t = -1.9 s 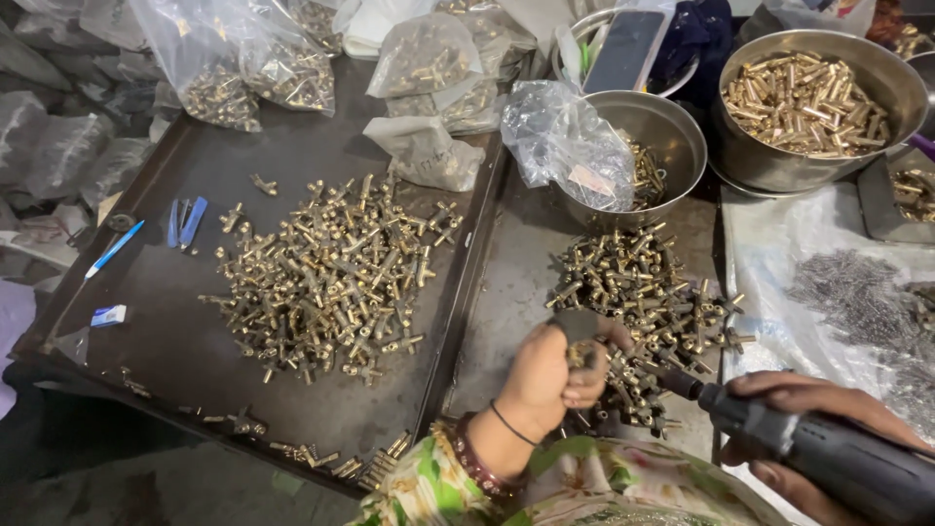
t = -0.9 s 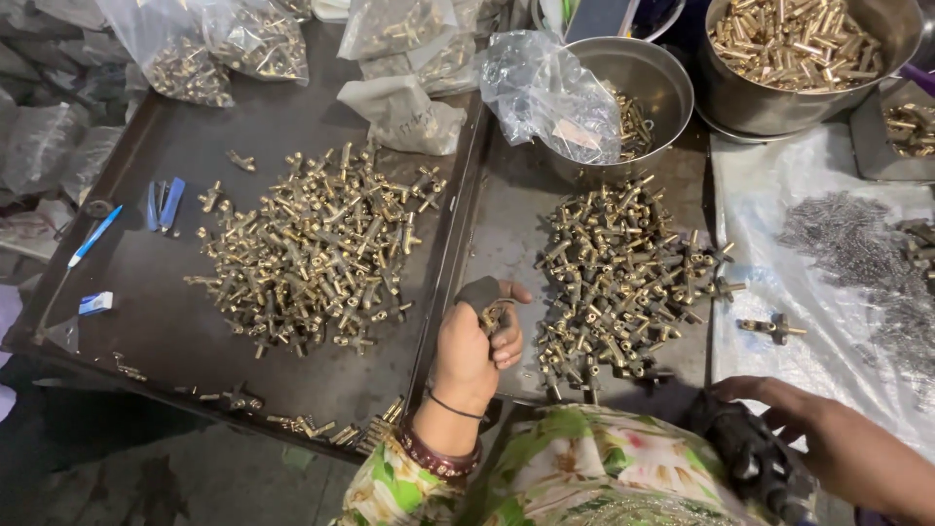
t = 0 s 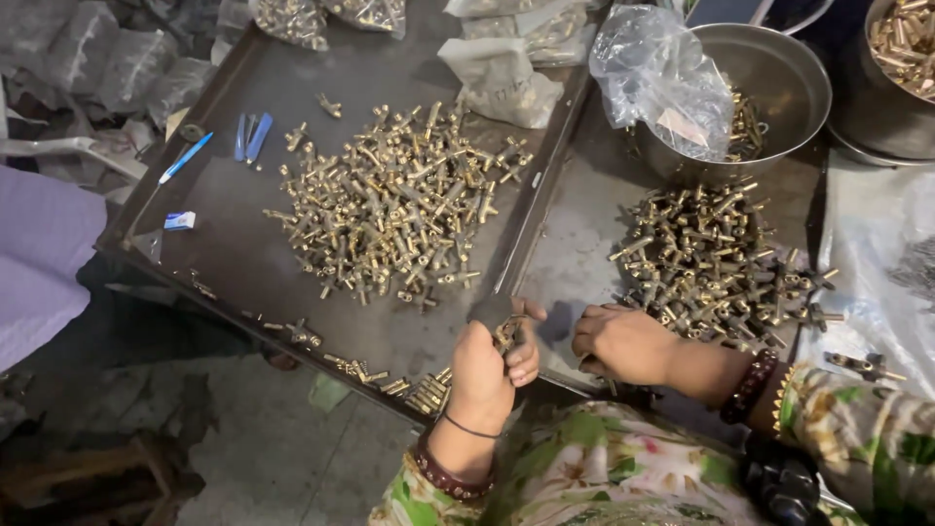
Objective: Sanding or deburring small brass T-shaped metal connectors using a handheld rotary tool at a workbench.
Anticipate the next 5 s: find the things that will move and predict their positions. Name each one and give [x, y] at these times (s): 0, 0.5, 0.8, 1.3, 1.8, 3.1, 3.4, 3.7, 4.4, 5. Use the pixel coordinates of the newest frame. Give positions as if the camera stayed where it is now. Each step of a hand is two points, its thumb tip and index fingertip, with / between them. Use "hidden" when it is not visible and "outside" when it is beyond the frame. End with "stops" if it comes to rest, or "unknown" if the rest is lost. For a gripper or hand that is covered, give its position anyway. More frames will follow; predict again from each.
black and grey rotary tool: [779, 475] [779, 475] [779, 475] [779, 475] [779, 475] [712, 419] [790, 410] [918, 418] outside outside
brass T-shaped connector: [507, 335] [525, 333] [531, 333] [602, 312] [728, 298] [767, 319] [725, 279] [673, 330] [720, 328] [720, 326]
left hand: [502, 302]/[536, 317] [517, 296]/[553, 319] [525, 298]/[560, 320] [592, 289]/[621, 271] [732, 252]/[765, 256] [791, 280]/[829, 326] [732, 226]/[770, 257] [680, 290]/[706, 313] [717, 275]/[760, 324] [740, 293]/[770, 326]
right hand: [589, 373]/[585, 356] [589, 371]/[592, 364] [592, 368]/[592, 362] [684, 311]/[677, 290] [767, 319]/[770, 302] [763, 445]/[715, 381] [782, 450]/[776, 390] [832, 440]/[834, 414] [918, 418]/[917, 371] [905, 434]/[912, 378]

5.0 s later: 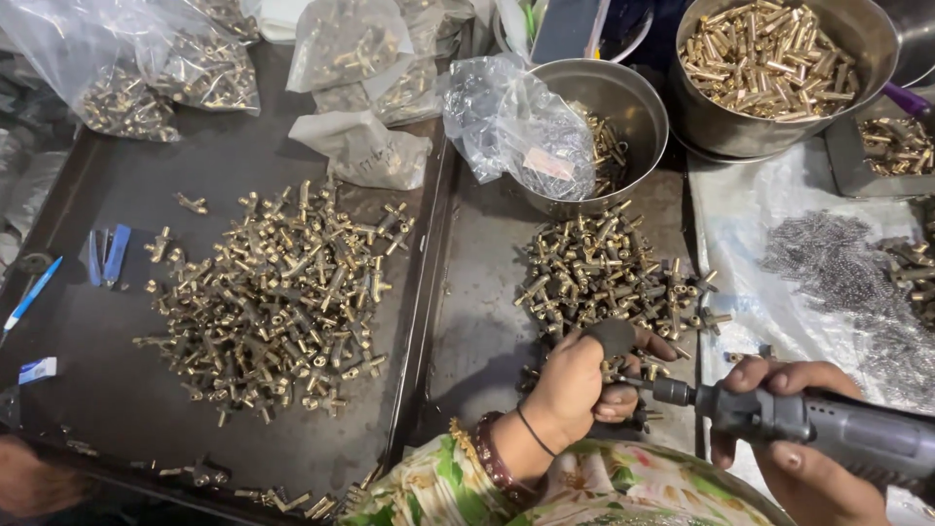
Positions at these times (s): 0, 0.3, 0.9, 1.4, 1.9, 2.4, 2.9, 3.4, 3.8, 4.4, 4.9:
black and grey rotary tool: [825, 425] [832, 441] [832, 447] [843, 439] [841, 431] [821, 496] [777, 513] [822, 496] [816, 497] [753, 516] [781, 480]
brass T-shaped connector: [614, 370] [610, 368] [615, 380] [611, 379] [613, 385] [610, 389] [616, 404] [606, 380] [607, 393] [609, 398] hidden
left hand: [624, 333]/[656, 362] [615, 326]/[639, 363] [623, 350]/[664, 362] [622, 336]/[657, 373] [621, 357]/[664, 363] [630, 352]/[669, 376] [649, 365]/[673, 401] [623, 329]/[662, 379] [626, 363]/[669, 380] [638, 363]/[666, 392] [474, 279]/[476, 250]
right hand: [786, 452]/[782, 388] [780, 467]/[791, 410] [778, 474]/[783, 408] [804, 471]/[803, 404] [818, 465]/[802, 392] [768, 519]/[781, 471] outside/[745, 507] [763, 525]/[791, 456] [762, 516]/[778, 467] outside [728, 487]/[730, 443]

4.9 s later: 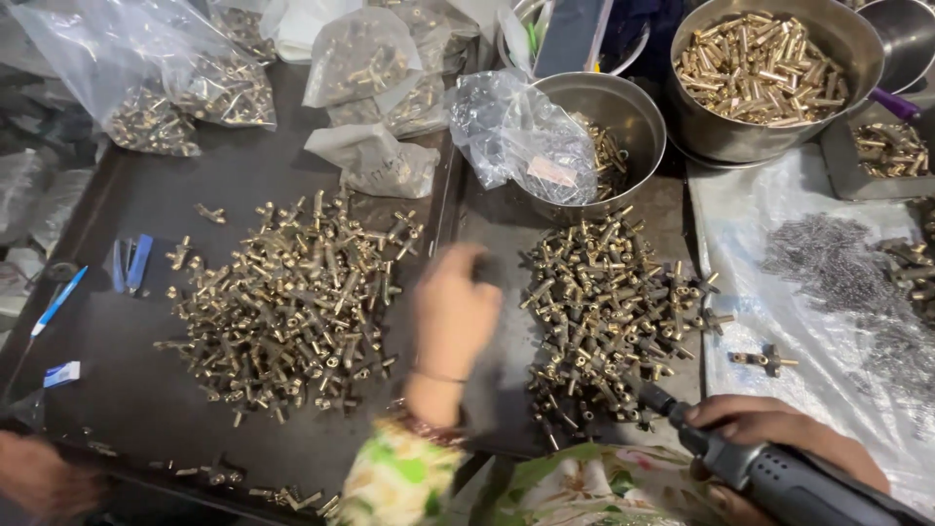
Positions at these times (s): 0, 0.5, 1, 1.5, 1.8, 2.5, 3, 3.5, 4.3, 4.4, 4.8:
black and grey rotary tool: [782, 475] [779, 451] [787, 447] [782, 483] [761, 499] [768, 467] [760, 436] [806, 427] [757, 490] [746, 495] [750, 472]
brass T-shaped connector: hidden [511, 300] [593, 366] [601, 368] [601, 374] [380, 242] hidden hidden hidden hidden hidden
brass T-shaped connector: hidden hidden hidden hidden hidden hidden hidden [610, 344] [625, 373] [626, 374] [620, 362]
left hand: [475, 283]/[477, 254] [505, 303]/[502, 287] [601, 321]/[620, 356] [597, 330]/[621, 365] [603, 345]/[626, 369] [425, 268]/[422, 260] [514, 263]/[517, 247] [614, 308]/[635, 327] [620, 339]/[648, 360] [621, 342]/[646, 362] [623, 331]/[645, 363]
right hand: [729, 483]/[730, 439] [722, 462]/[721, 418] [723, 451]/[729, 398] [710, 482]/[726, 436] [739, 505]/[719, 472] [756, 474]/[737, 438] [738, 452]/[735, 409] [736, 436]/[752, 384] [763, 497]/[723, 481] [760, 517]/[715, 474] [741, 506]/[701, 455]

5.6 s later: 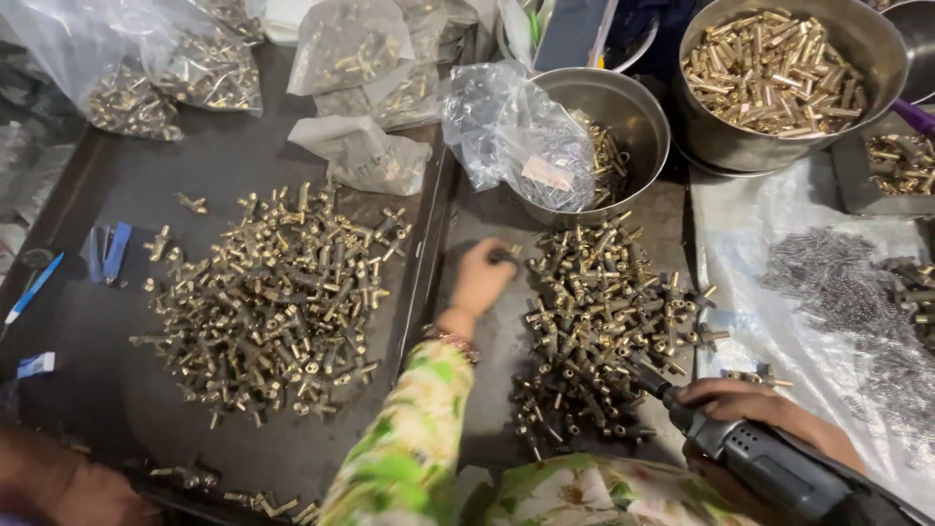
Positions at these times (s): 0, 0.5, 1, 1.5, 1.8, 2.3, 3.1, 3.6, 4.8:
black and grey rotary tool: [767, 459] [772, 418] [786, 409] [795, 395] [804, 390] [784, 394] [802, 407] [819, 392] [781, 407]
brass T-shaped connector: [510, 254] [585, 344] [590, 347] [599, 342] hidden hidden hidden hidden hidden
left hand: [516, 268]/[511, 250] [574, 307]/[599, 340] [575, 288]/[607, 330] [583, 309]/[608, 315] [531, 305]/[539, 314] [532, 270]/[552, 249] [607, 291]/[623, 323] [598, 295]/[629, 318] [504, 253]/[502, 230]
right hand: [715, 465]/[711, 418] [701, 434]/[710, 376] [733, 430]/[739, 364] [740, 408]/[741, 350] [746, 403]/[751, 348] [715, 397]/[736, 348] [723, 410]/[748, 356] [786, 398]/[766, 344] [710, 408]/[731, 362]

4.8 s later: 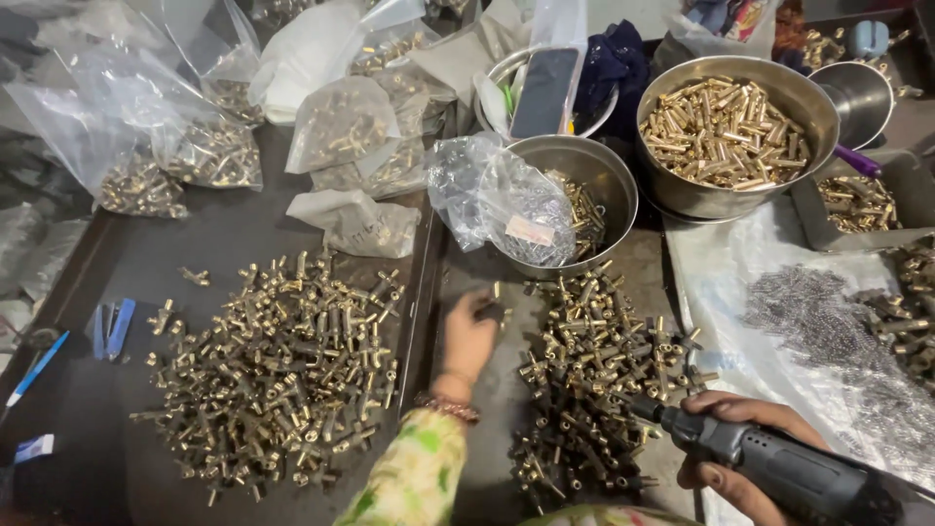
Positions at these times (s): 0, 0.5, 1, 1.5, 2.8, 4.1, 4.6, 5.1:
black and grey rotary tool: [774, 463] [808, 488] [804, 444] [797, 451] [763, 476] [797, 501] [803, 458] [795, 458]
brass T-shaped connector: [498, 301] [586, 416] [601, 430] [601, 432] hidden hidden hidden hidden
brass T-shaped connector: hidden hidden hidden hidden hidden [596, 407] [599, 416] [474, 376]
left hand: [493, 313]/[490, 290] [578, 374]/[604, 408] [582, 391]/[615, 399] [587, 404]/[607, 398] [544, 339]/[533, 300] [585, 367]/[611, 394] [579, 383]/[605, 387] [475, 329]/[472, 294]
right hand: [705, 467]/[720, 418] [750, 508]/[747, 435] [776, 442]/[738, 403] [770, 455]/[731, 407] [698, 497]/[703, 437] [724, 513]/[733, 446] [767, 467]/[742, 408] [735, 472]/[750, 417]

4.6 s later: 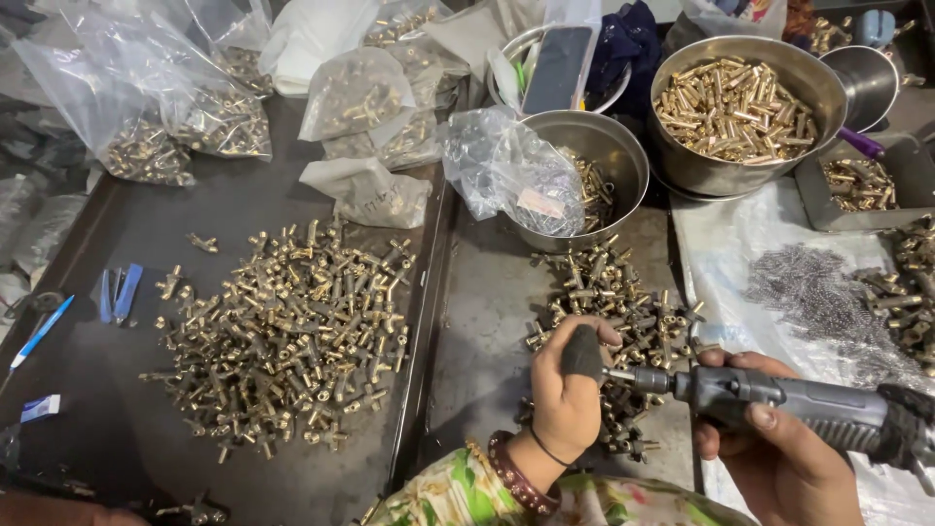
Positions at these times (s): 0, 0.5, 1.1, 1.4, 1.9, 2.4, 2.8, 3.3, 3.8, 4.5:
black and grey rotary tool: [796, 409] [789, 410] [777, 400] [770, 396] [791, 428] [745, 462] [716, 472] [789, 451] [717, 436] [769, 432]
brass T-shaped connector: [603, 371] [482, 335] [374, 303] stops
brass T-shaped connector: hidden hidden [551, 312] [595, 338] [597, 340] [606, 351] [604, 354] hidden hidden hidden
left hand: [587, 336]/[611, 342] [484, 290]/[481, 256] [541, 297]/[558, 275] [597, 301]/[616, 329] [586, 289]/[622, 336] [600, 311]/[624, 331] [600, 317]/[630, 340] [423, 277]/[428, 280] [537, 290]/[546, 259] [513, 297]/[524, 283]
right hand: [763, 417]/[740, 365] [731, 424]/[748, 373] [712, 409]/[728, 363] [702, 405]/[717, 349] [722, 440]/[737, 380] [715, 466]/[708, 426] [724, 473]/[675, 448] [739, 453]/[753, 409] [697, 450]/[690, 417] [703, 437]/[715, 389]

